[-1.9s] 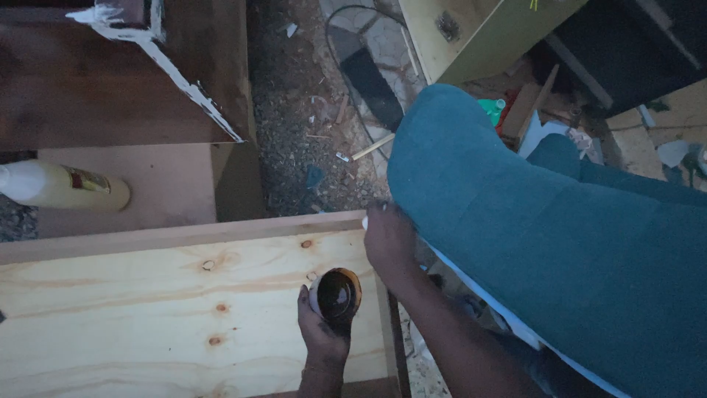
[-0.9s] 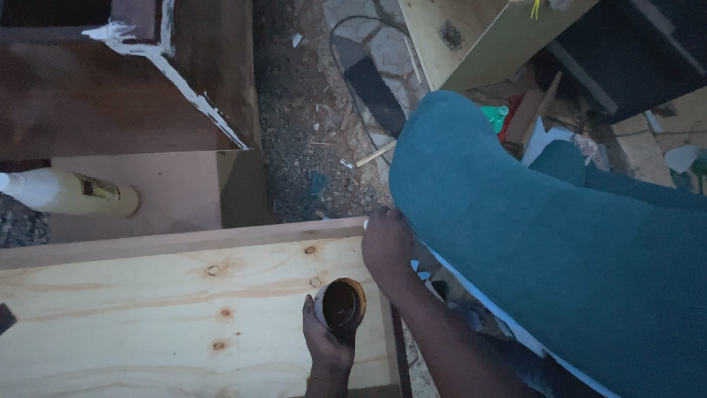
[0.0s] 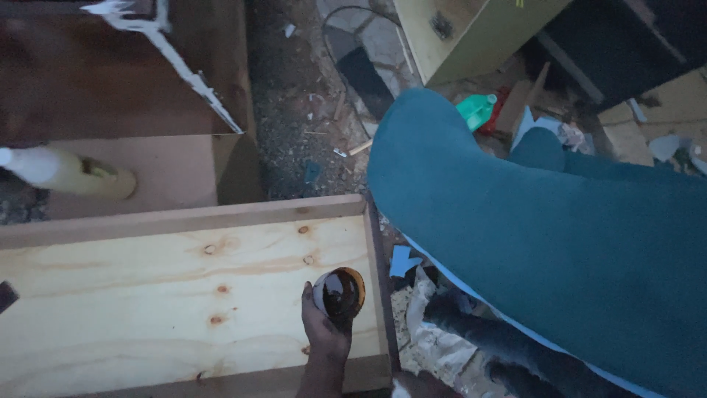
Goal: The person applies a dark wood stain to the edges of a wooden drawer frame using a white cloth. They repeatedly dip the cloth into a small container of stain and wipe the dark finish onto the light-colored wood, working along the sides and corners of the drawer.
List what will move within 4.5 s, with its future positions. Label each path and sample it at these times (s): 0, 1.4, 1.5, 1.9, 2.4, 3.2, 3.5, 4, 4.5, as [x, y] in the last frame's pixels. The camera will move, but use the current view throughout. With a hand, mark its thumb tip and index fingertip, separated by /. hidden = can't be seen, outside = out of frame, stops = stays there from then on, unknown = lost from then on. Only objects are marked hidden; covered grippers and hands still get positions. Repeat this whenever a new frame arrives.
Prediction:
small container of dark stain: [339, 294] [350, 354] [352, 349] [357, 350] [370, 343] [371, 349] [376, 359] [374, 362] [364, 362]
stained white cloth: hidden [362, 396] [360, 384] [365, 383] outside outside outside outside outside
left hand: [310, 286]/[319, 277] [316, 351]/[340, 327] [318, 349]/[341, 327] [323, 348]/[350, 326] [333, 337]/[355, 320] [332, 344]/[349, 333] [335, 352]/[356, 342] [335, 353]/[358, 347] [324, 355]/[346, 347]

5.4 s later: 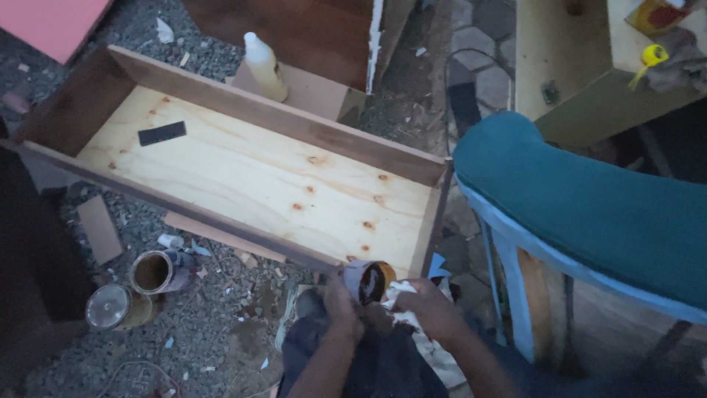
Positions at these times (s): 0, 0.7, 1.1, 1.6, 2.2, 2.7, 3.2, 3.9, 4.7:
small container of dark stain: [368, 282] [334, 282] [350, 303] [351, 309] [350, 289] [342, 281] [314, 278] [260, 263] [220, 248]
stained white cloth: [397, 304] [378, 286] [409, 275] [387, 275] [382, 274] [382, 279] [379, 275] [277, 235] [267, 231]
left hand: [342, 265]/[354, 270] [308, 251]/[314, 267] [316, 288]/[324, 294] [311, 308]/[328, 294] [314, 290]/[327, 274] [308, 277]/[320, 266] [283, 280]/[295, 269] [228, 259]/[249, 248] [201, 243]/[205, 232]
right hand: [395, 301]/[391, 302] [373, 285]/[371, 272] [408, 284]/[400, 272] [395, 279]/[387, 272] [391, 283]/[384, 274] [382, 282]/[377, 274] [384, 279]/[381, 278] [278, 244]/[279, 235] [262, 238]/[266, 233]

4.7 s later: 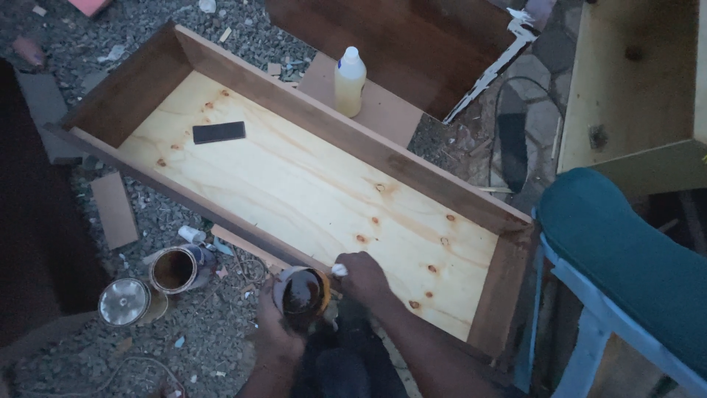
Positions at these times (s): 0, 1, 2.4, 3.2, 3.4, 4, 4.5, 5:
small container of dark stain: [302, 293] [330, 294] [360, 286] [365, 283] [363, 285] [367, 290] [385, 300] [425, 309]
stained white cloth: [339, 270] [409, 299] [393, 294] [395, 309] [402, 317] [421, 313] [421, 338] [442, 345]
left hand: [283, 286]/[284, 271] [293, 284]/[312, 273] [325, 276]/[353, 261] [329, 278]/[347, 271] [329, 281]/[347, 274] [344, 277]/[358, 271] [364, 275]/[381, 281] [405, 287]/[427, 290]
right hand: [335, 278]/[337, 272] [411, 303]/[418, 302] [392, 292]/[392, 296] [394, 314]/[394, 299] [397, 318]/[395, 309] [425, 300]/[417, 294] [405, 316]/[400, 313] [432, 321]/[422, 313]

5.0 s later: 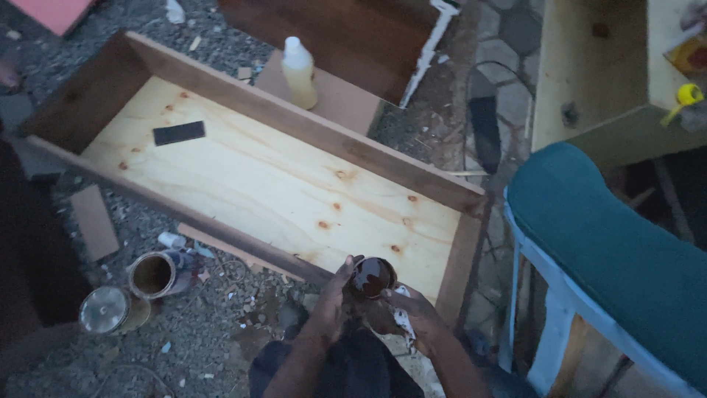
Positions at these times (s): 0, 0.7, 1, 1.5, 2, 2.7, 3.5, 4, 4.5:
small container of dark stain: [372, 280] [415, 289] [380, 275] [292, 270] [273, 290] [259, 271] [239, 273] [200, 261] [187, 249]
stained white cloth: [395, 315] [437, 351] [416, 338] [356, 267] [319, 264] [296, 243] [316, 246] [270, 234] [230, 223]
left hand: [350, 260]/[376, 262] [403, 272]/[411, 272] [365, 263]/[377, 261] [270, 269]/[279, 260] [254, 307]/[253, 290] [234, 282]/[249, 266] [211, 287]/[232, 270] [170, 272]/[188, 261] [167, 264]/[174, 249]
right hand: [384, 293]/[377, 287] [440, 329]/[435, 317] [422, 312]/[408, 312] [349, 268]/[344, 251] [311, 267]/[308, 264] [296, 254]/[294, 246] [314, 254]/[321, 259] [269, 242]/[271, 229] [234, 229]/[231, 224]

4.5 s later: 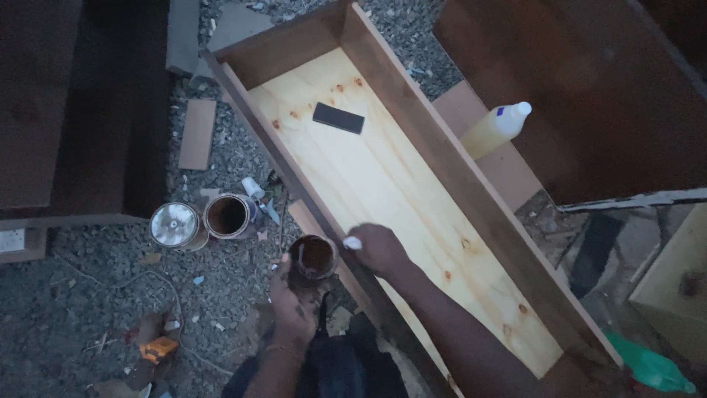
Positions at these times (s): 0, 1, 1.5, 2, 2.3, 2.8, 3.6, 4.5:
small container of dark stain: [313, 259] [315, 226] [336, 217] [336, 223] [349, 228] [316, 225] [275, 181] [277, 173]
stained white cloth: [352, 243] [419, 321] [343, 219] [350, 219] [381, 243] [357, 249] [304, 210] [336, 221]
left hand: [291, 266]/[300, 249] [290, 220]/[311, 214] [324, 206]/[328, 195] [329, 211]/[327, 201] [335, 217]/[328, 209] [302, 208]/[300, 205] [255, 157]/[249, 175] [252, 169]/[262, 167]
right hand: [354, 252]/[351, 244] [418, 331]/[414, 323] [342, 234]/[340, 220] [345, 230]/[354, 228] [382, 238]/[383, 242] [355, 237]/[358, 244] [287, 210]/[299, 212] [337, 229]/[335, 216]

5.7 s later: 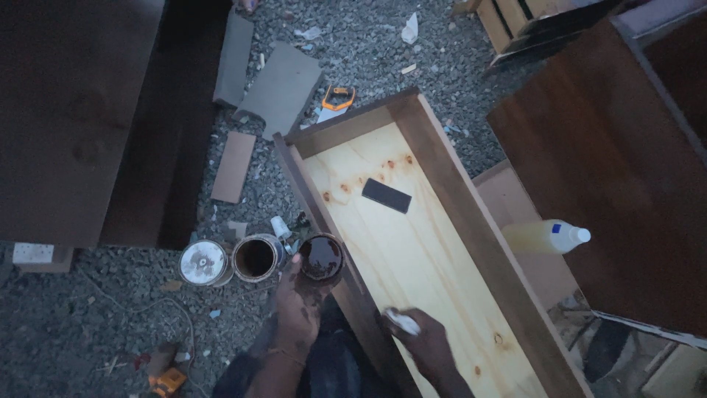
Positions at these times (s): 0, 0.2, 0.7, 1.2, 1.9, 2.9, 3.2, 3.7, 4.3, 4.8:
small container of dark stain: [320, 260] [308, 263] [299, 239] [274, 219] [263, 201] [263, 189] [262, 189] [249, 180] [323, 200] [336, 200]
stained white cloth: [402, 322] [362, 276] [388, 321] [324, 160] [328, 187] [326, 205] [341, 254] [323, 198] [343, 195] [338, 208]
left hand: [297, 257]/[313, 246] [286, 259]/[303, 249] [276, 239]/[294, 230] [249, 220]/[259, 214] [240, 198]/[257, 193] [238, 191]/[257, 185] [238, 185]/[257, 182] [223, 180]/[241, 173] [304, 194]/[307, 184] [322, 194]/[320, 180]
right hand: [390, 326]/[392, 321] [360, 280]/[359, 266] [379, 318]/[379, 315] [318, 165]/[315, 160] [323, 195]/[331, 196] [324, 215]/[323, 204] [340, 253]/[334, 239] [319, 207]/[323, 200] [327, 203]/[342, 189] [344, 215]/[340, 198]

